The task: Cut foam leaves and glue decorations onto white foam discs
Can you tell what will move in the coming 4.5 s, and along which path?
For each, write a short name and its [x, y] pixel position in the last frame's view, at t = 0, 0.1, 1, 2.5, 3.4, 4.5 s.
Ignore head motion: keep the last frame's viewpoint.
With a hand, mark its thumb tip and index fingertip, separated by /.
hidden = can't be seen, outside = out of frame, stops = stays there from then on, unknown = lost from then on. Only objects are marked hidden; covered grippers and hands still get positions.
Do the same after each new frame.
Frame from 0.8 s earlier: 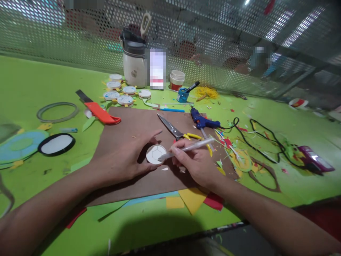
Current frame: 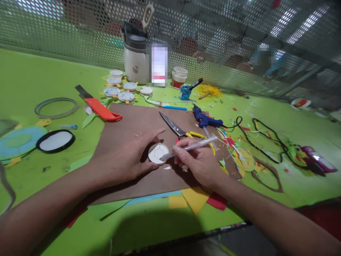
translucent white pen: [189, 148] [189, 148] [189, 148] [188, 149] [197, 141] [193, 146]
right hand: [175, 149]/[175, 154] [175, 150]/[175, 155] [175, 148]/[175, 155] [174, 150]/[175, 157] [185, 137]/[185, 147] [180, 145]/[180, 150]

